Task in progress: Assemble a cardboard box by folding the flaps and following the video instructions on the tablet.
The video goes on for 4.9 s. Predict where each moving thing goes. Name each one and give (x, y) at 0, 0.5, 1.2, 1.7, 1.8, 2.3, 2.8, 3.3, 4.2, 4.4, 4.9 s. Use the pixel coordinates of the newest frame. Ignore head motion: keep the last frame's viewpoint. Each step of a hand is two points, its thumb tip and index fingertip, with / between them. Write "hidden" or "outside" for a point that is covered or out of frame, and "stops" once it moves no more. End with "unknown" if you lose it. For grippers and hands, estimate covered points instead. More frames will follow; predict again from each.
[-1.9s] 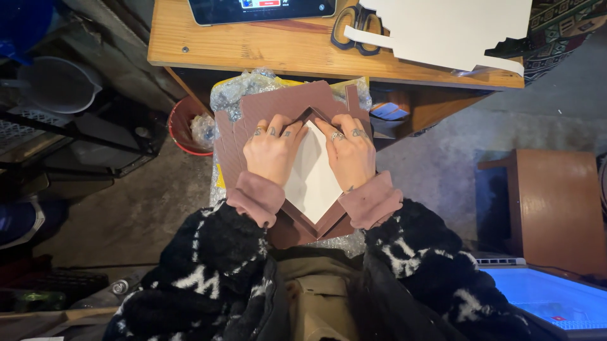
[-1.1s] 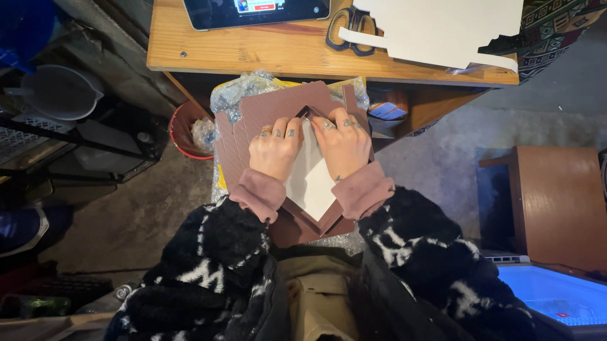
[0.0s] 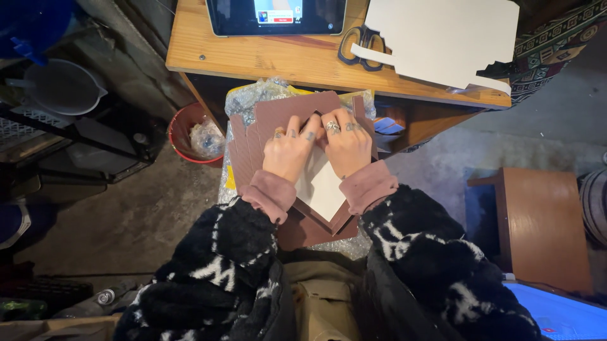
brown cardboard box tray with white inside: (323, 173) (326, 174) (326, 172) (327, 172) (326, 172) (325, 172) (325, 172) (320, 171) (335, 173) (341, 183) (322, 177)
left hand: (313, 128)/(313, 120) (306, 128)/(316, 127) (304, 128)/(310, 122) (309, 123)/(312, 118) (310, 122)/(312, 120) (310, 123)/(312, 122) (315, 139)/(315, 119) (296, 145)/(296, 128) (286, 171)/(278, 170) (288, 183)/(281, 184) (279, 198)/(259, 160)
right hand: (329, 121)/(322, 121) (331, 120)/(328, 125) (327, 120)/(328, 119) (324, 115)/(325, 117) (321, 115)/(324, 118) (323, 115)/(323, 121) (321, 115)/(321, 120) (324, 125)/(338, 120) (384, 173)/(398, 165) (397, 163)/(394, 162) (370, 157)/(378, 123)

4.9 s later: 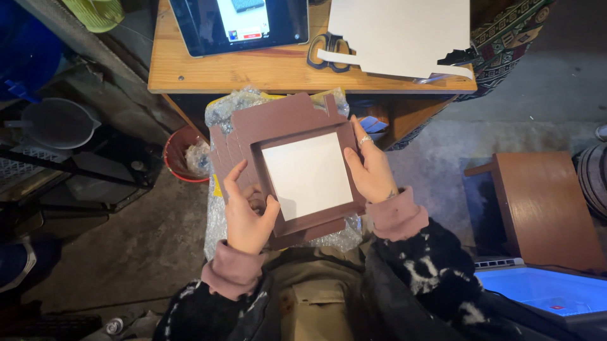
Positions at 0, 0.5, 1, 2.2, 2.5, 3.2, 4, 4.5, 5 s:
brown cardboard box tray with white inside: (306, 176) (304, 182) (301, 180) (300, 180) (295, 182) (299, 183) stops
left hand: (267, 201)/(244, 166) (285, 162)/(269, 138) (283, 147)/(279, 148) (278, 140)/(283, 148) (277, 139)/(281, 148) (279, 142)/(285, 140) (282, 138)/(291, 132) (285, 133)/(286, 137) (294, 132)/(289, 135)
right hand: (349, 152)/(353, 119) (314, 141)/(311, 127) (297, 136)/(303, 137) (298, 131)/(299, 136) (289, 136)/(289, 137) (294, 136)/(290, 131) (305, 135)/(299, 132) (307, 136)/(303, 137) (302, 130)/(310, 138)

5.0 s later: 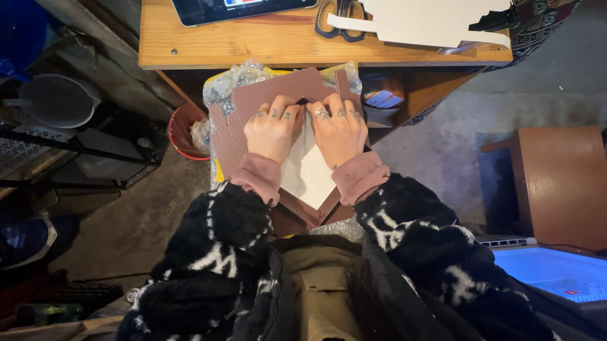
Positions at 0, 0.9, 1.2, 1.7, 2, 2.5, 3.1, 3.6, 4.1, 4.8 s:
brown cardboard box tray with white inside: (310, 163) (308, 163) (309, 163) (311, 161) (314, 162) (313, 157) (299, 146) (319, 147) (320, 175) (304, 167)
left hand: (300, 106)/(295, 110) (299, 109)/(293, 111) (301, 106)/(295, 110) (293, 112)/(291, 106) (296, 113)/(297, 103) (298, 105)/(288, 107) (232, 140)/(232, 123) (269, 181)/(262, 176) (283, 166)/(260, 128) (267, 141)/(255, 121)
right hand: (309, 104)/(318, 113) (317, 119)/(305, 111) (316, 127)/(304, 107) (333, 122)/(316, 111) (329, 115)/(322, 107) (333, 118)/(332, 96) (385, 147)/(370, 131) (373, 132)/(379, 102) (332, 121)/(315, 102) (277, 32)/outside

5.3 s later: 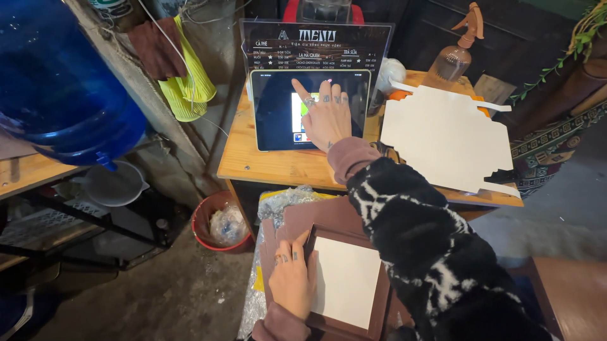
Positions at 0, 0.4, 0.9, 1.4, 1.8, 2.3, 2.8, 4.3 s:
tablet with black screen border: (309, 110) (309, 110) (314, 109) (317, 107) (316, 123) (316, 123) (316, 123) hidden
left hand: (313, 251)/(305, 234) (318, 258)/(308, 231) (259, 90)/(252, 72) (263, 89)/(261, 75) (265, 118)/(251, 99) (325, 244)/(322, 243) (328, 243)/(322, 241) (330, 233)/(326, 236)
right hand: (309, 109)/(295, 78) (333, 120)/(325, 95) (369, 116)/(376, 91) (377, 114)/(376, 90) (388, 127)/(404, 94) (333, 240)/(337, 235) (338, 236)/(339, 238) (342, 233)/(345, 235)

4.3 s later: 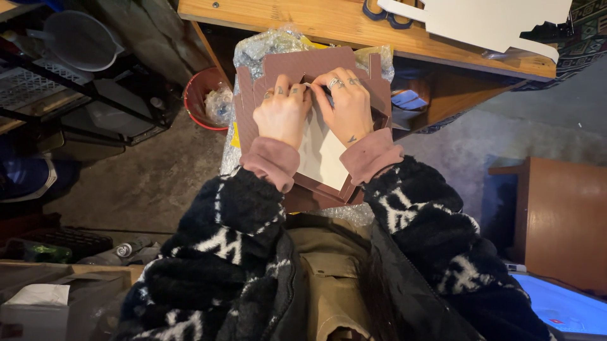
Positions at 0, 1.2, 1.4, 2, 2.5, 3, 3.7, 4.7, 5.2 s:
left hand: (306, 91)/(299, 93) (307, 89)/(301, 88) (304, 86)/(296, 95) (301, 93)/(304, 83) (287, 84)/(293, 82) (280, 92)/(292, 82) (306, 85)/(300, 84) (297, 90)/(299, 92) (301, 89)/(303, 88)
right hand: (314, 84)/(318, 88) (314, 80)/(317, 85) (316, 80)/(317, 85) (321, 76)/(324, 81) (323, 85)/(321, 87) (327, 91)/(315, 83) (337, 91)/(315, 84) (328, 85)/(314, 76) (335, 84)/(320, 76)

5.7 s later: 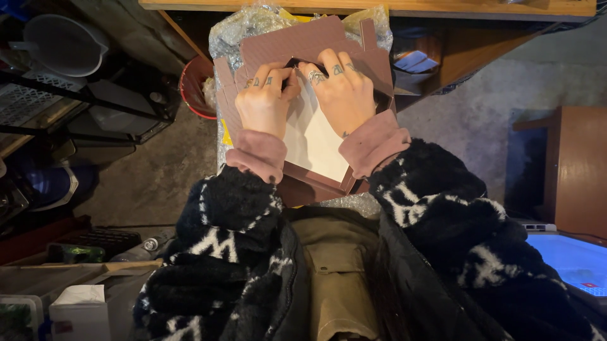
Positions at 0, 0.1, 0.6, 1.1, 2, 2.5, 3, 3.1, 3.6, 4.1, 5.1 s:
brown cardboard box tray with white inside: (317, 126) (316, 127) (316, 126) (316, 127) (314, 130) (316, 131) (316, 131) (316, 132) (320, 133) (325, 132) (332, 156)
left hand: (288, 69)/(285, 79) (288, 71)/(287, 78) (295, 66)/(291, 69) (287, 69)/(283, 80) (287, 68)/(284, 81) (292, 72)/(288, 83) (290, 71)/(289, 82) (290, 71)/(289, 82) (289, 92)/(274, 71) (289, 79)/(281, 89) (266, 118)/(273, 91)
right hand: (318, 70)/(309, 67) (319, 71)/(307, 67) (318, 64)/(312, 72) (309, 62)/(305, 69) (316, 62)/(313, 75) (309, 58)/(306, 79) (301, 66)/(305, 76) (301, 79)/(301, 75) (339, 86)/(341, 74) (346, 85)/(347, 67) (398, 109)/(387, 104)

